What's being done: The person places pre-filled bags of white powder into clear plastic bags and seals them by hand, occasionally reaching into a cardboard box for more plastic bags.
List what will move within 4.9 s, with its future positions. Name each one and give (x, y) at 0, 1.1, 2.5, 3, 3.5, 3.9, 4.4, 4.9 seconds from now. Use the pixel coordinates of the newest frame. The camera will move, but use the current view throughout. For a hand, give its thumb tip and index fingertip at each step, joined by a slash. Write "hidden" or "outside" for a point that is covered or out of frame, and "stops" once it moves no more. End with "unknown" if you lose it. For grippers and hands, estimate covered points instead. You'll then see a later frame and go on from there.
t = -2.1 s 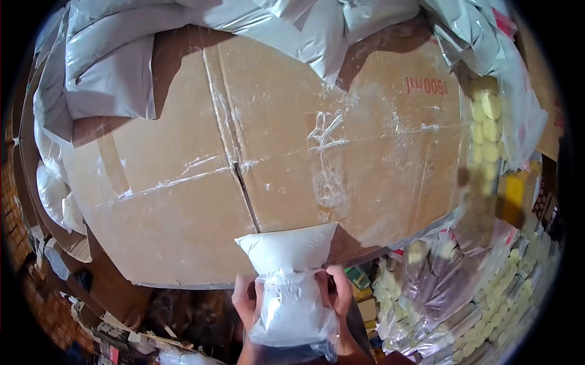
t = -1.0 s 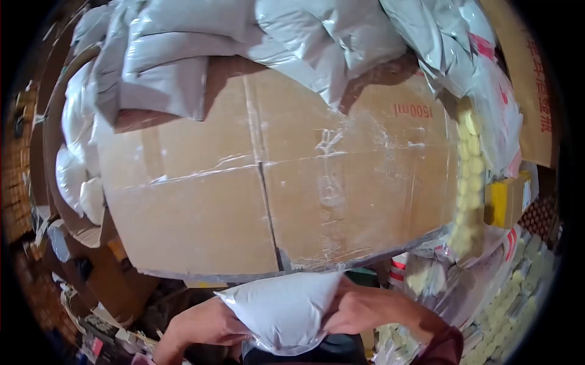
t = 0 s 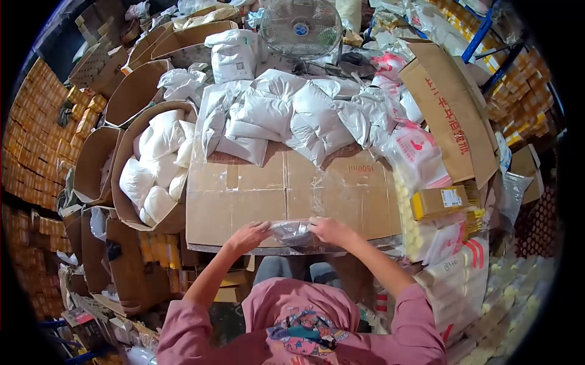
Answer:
white powder bag with label: (292, 235) (291, 240) (292, 239) (298, 195) (296, 227) (297, 227) stops
clear zip bag: (292, 232) (290, 242) (292, 239) (298, 203) (296, 230) stops
left hand: (264, 238)/(268, 234) (270, 251)/(267, 248) (270, 236)/(268, 234) (278, 217)/(278, 216) (277, 248)/(274, 248) stops
right hand: (314, 233)/(314, 230) (308, 253)/(307, 242) (316, 234)/(317, 233) (319, 224)/(319, 220) (312, 256)/(316, 251) stops

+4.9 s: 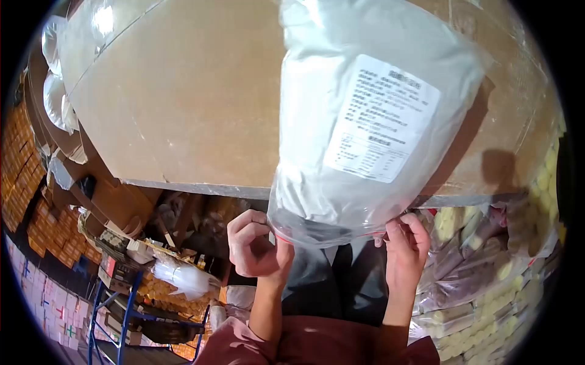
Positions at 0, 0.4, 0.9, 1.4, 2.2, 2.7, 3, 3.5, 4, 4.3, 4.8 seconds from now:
white powder bag with label: (366, 114) (371, 115) (315, 119) (301, 112) (326, 110) (369, 108) (374, 122) (340, 117) (343, 124) (342, 132) (360, 128)
clear zip bag: (362, 126) (365, 128) (312, 132) (299, 124) (323, 123) (365, 120) (370, 133) (340, 127) (343, 135) (342, 141) (359, 137)
left hand: (281, 217)/(266, 228) (269, 223)/(259, 209) (271, 218)/(273, 208) (273, 217)/(272, 213) (279, 223)/(271, 219) (281, 222)/(275, 214) (281, 231)/(276, 231) (280, 218)/(277, 222) (385, 225)/(382, 220) (387, 226)/(381, 217) (368, 223)/(362, 216)
right hand: (392, 222)/(392, 225) (394, 221)/(392, 215) (396, 222)/(395, 211) (396, 222)/(397, 204) (400, 228)/(405, 205) (389, 225)/(390, 219) (392, 225)/(393, 224) (395, 223)/(398, 221) (392, 225)/(397, 224) (395, 223)/(398, 226) (396, 224)/(401, 229)

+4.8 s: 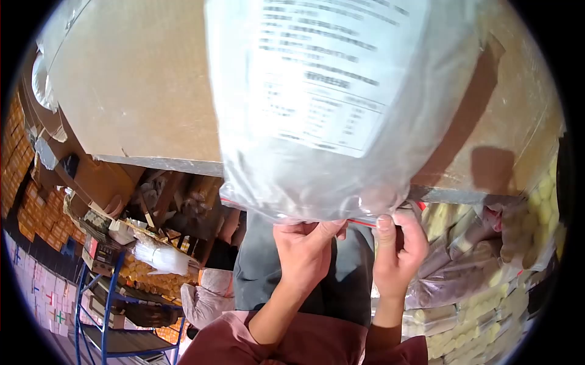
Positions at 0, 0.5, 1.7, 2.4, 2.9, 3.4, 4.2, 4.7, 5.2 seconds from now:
white powder bag with label: (334, 91) (224, 73) hidden hidden hidden hidden hidden hidden hidden
clear zip bag: (332, 103) (224, 86) hidden hidden hidden hidden hidden hidden hidden
left hand: (339, 214)/(333, 204) (252, 202)/(251, 197) unknown
right hand: (377, 217)/(382, 223) (396, 218)/(397, 225) unknown

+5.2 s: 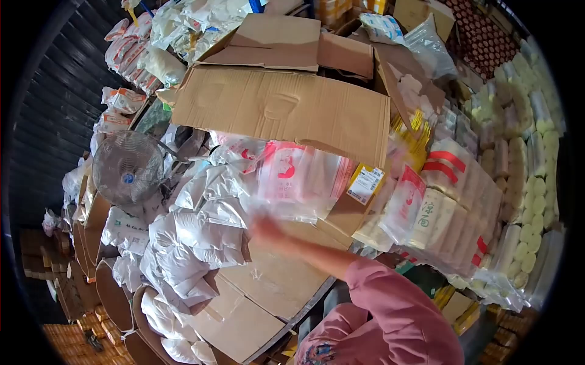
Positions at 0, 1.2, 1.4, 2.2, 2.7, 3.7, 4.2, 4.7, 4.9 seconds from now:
clear zip bag: (265, 208) outside outside outside outside outside outside outside outside
left hand: (188, 292)/(184, 284) outside/(204, 362) (204, 364)/(203, 360) outside/(164, 361) (188, 361)/(194, 358) outside outside outside outside
right hand: (253, 231)/(255, 229) (218, 363)/(209, 347) (207, 364)/(200, 355) outside/(171, 356) (208, 363)/(197, 359) outside outside outside outside

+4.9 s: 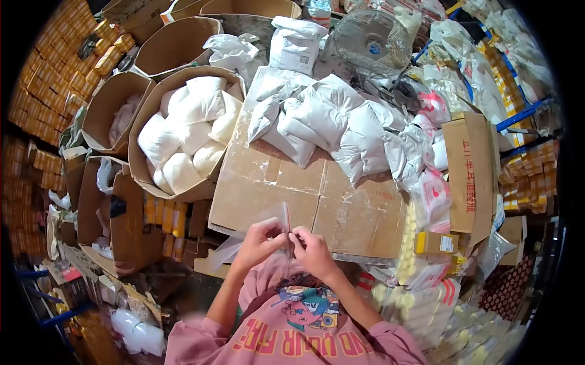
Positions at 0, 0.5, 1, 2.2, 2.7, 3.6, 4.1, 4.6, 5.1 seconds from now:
clear zip bag: (256, 243) (280, 249) (291, 235) (269, 263) (266, 286) (272, 272) (284, 182) (278, 150) (296, 261)
white powder bag: (262, 119) (262, 119) (262, 119) (262, 119) (262, 119) (262, 119) (262, 119) (261, 117) (305, 215)
left hand: (286, 233)/(283, 234) (289, 232)/(291, 234) (279, 227)/(283, 229) (266, 248)/(270, 250) (247, 281)/(253, 277) (278, 231)/(275, 230) (264, 168)/(267, 171) (263, 156)/(267, 156) (281, 236)/(288, 240)
right hand: (293, 238)/(293, 234) (293, 242)/(294, 238) (312, 225)/(315, 228) (291, 276)/(282, 259) (293, 297)/(287, 298) (327, 248)/(324, 248) (265, 136)/(272, 146) (261, 117)/(266, 126) (309, 213)/(312, 221)

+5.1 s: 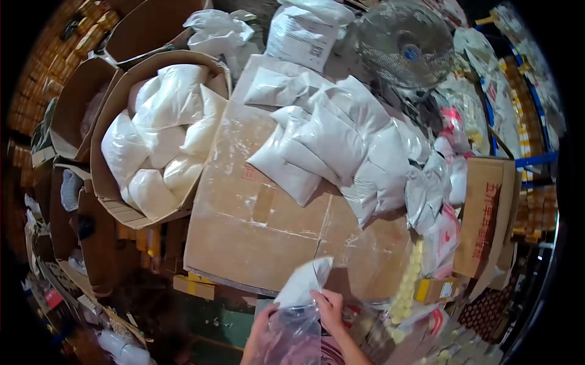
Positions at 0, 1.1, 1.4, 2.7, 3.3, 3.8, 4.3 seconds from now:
clear zip bag: (291, 336) (312, 317) (314, 315) (341, 283) (335, 293) (334, 294) (332, 300)
white powder bag: (304, 285) (314, 275) (314, 275) (335, 265) (328, 273) (326, 286) (325, 292)
left hand: (274, 306)/(281, 309) (301, 317)/(298, 316) (298, 312)/(296, 310) (329, 266)/(324, 267) (324, 275)/(321, 281) (322, 277)/(316, 278) (323, 278)/(323, 282)
right hand: (312, 293)/(314, 302) (326, 323)/(325, 322) (332, 308)/(331, 308) (357, 272)/(362, 273) (345, 279)/(347, 283) (346, 279)/(350, 279) (341, 284)/(341, 284)

